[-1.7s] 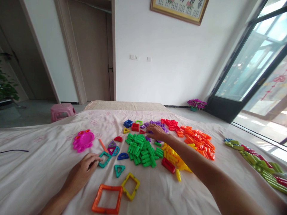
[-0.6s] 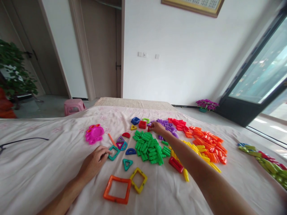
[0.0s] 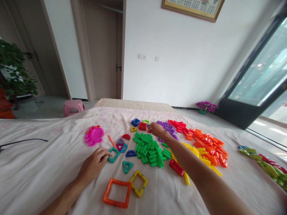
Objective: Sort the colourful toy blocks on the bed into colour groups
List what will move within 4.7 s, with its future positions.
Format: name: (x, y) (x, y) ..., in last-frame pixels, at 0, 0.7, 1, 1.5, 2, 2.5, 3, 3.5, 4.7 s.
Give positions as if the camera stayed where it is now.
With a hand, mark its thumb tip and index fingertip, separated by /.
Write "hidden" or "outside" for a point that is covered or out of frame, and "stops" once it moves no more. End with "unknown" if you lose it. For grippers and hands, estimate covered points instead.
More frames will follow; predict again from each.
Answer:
teal square magnetic tile: (113, 155) (112, 156) (112, 156) (112, 156) (109, 155) (105, 156) (109, 156) (117, 143) (112, 157)
small orange and magenta triangle tile: (120, 147) (118, 147) (118, 147) (116, 147) (115, 148) (110, 149) (110, 148) (117, 135) (125, 128)
left hand: (107, 156)/(110, 156) (106, 156)/(111, 156) (106, 156)/(111, 156) (106, 156)/(110, 155) (108, 153)/(112, 146) (105, 150)/(106, 151) (106, 150)/(108, 150) (106, 149)/(106, 141) (108, 151)/(110, 149)
right hand: (152, 130)/(147, 129) (122, 150)/(122, 144) (121, 148)/(121, 147) (119, 149)/(121, 148) (117, 150)/(118, 151) (114, 152)/(113, 147) (113, 147)/(111, 146) (119, 135)/(118, 137) (129, 128)/(125, 130)

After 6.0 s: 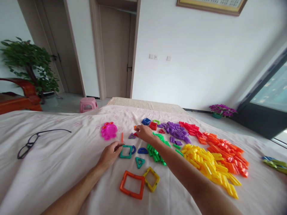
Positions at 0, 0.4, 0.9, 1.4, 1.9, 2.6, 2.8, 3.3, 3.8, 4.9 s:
blue semicircle tile: (143, 150) (143, 150) (143, 150) (143, 150) (140, 146) (142, 142) (140, 141) (136, 145) (135, 146) (136, 143)
blue and teal semicircle tile: (133, 150) (133, 150) (133, 150) (133, 150) (133, 150) (132, 143) (130, 140) (133, 146) (134, 147) hidden
left hand: (122, 147)/(124, 145) (120, 145)/(121, 145) (119, 146)/(121, 144) (118, 146)/(120, 145) (128, 154)/(132, 150) (129, 142)/(129, 145) (129, 142)/(129, 143) (132, 144)/(131, 144) (134, 147)/(135, 144) (130, 141)/(128, 135)
right hand: (138, 133)/(135, 131) (132, 139)/(130, 136) (133, 136)/(132, 134) (144, 150)/(139, 151) (142, 149)/(137, 145) (144, 141)/(140, 137) (141, 142)/(138, 137) (136, 148)/(131, 140) (134, 149)/(130, 142) (136, 147)/(136, 140)

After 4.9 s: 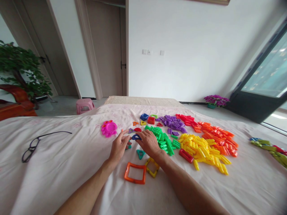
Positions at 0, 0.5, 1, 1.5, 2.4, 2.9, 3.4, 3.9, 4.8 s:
teal square magnetic tile: (128, 145) (126, 144) (128, 140) (131, 140) (130, 141) (135, 130) (136, 114) (134, 118) (135, 119)
orange stick: (122, 131) (122, 131) (122, 131) (122, 131) (122, 131) (122, 131) (122, 131) (122, 131) (126, 117)
left hand: (130, 135)/(128, 131) (129, 143)/(127, 138) (127, 136)/(130, 136) (128, 137)/(133, 135) (128, 138)/(131, 138) (119, 131)/(123, 131) (116, 133)/(119, 134) (116, 133)/(118, 134) (111, 134)/(113, 132)
right hand: (137, 140)/(135, 134) (141, 140)/(139, 137) (136, 141)/(133, 137) (131, 147)/(131, 133) (130, 149)/(130, 135) (135, 136)/(136, 125) (137, 118)/(139, 115) (135, 120)/(134, 118) (131, 123)/(132, 124)

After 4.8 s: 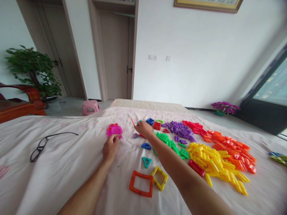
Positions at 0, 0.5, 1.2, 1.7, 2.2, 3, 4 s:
orange stick: (133, 122) (135, 127) stops
large orange curved frame tile: (141, 183) (141, 183) (146, 153) (138, 152) (133, 151) stops
yellow square magnetic tile: (159, 178) (159, 178) (159, 178) (159, 178) (159, 176) (149, 156) (143, 148)
left hand: (117, 138)/(119, 136) (118, 139)/(120, 138) (133, 145)/(136, 142) (137, 148)/(139, 146) (131, 147)/(130, 142) (149, 159)/(148, 149) (141, 148)/(143, 146)
right hand: (137, 128)/(138, 129) (141, 169)/(143, 165) (147, 156)/(146, 157) (150, 156)/(151, 158) (158, 174)/(154, 167) (148, 152)/(148, 151) (143, 156)/(142, 153)

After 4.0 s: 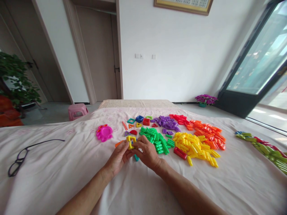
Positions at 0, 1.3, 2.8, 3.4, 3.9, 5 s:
yellow square magnetic tile: (131, 142) (130, 114) (132, 117) stops
pink crab-shaped toy plate: (104, 133) (104, 133) hidden (109, 129) (118, 132) (117, 133)
left hand: (129, 143)/(132, 141) (119, 144)/(122, 142) unknown
right hand: (132, 150)/(131, 147) (132, 115)/(131, 115) (140, 152)/(133, 155) (137, 159)/(130, 163) (139, 158)/(131, 161) (140, 151)/(134, 151)

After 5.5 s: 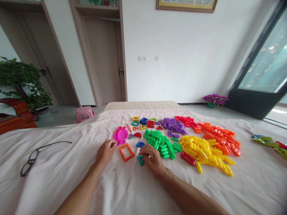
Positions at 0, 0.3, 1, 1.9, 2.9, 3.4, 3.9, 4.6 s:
teal triangle tile: (141, 160) (141, 160) (141, 160) (141, 160) (141, 160) (141, 160) (141, 160) (142, 152)
right hand: (145, 155)/(139, 156) (145, 156)/(139, 156) (145, 157)/(138, 158) (145, 158)/(138, 158) (145, 158)/(138, 158) (146, 156)/(139, 156) (148, 149)/(144, 145) (141, 156)/(138, 151)

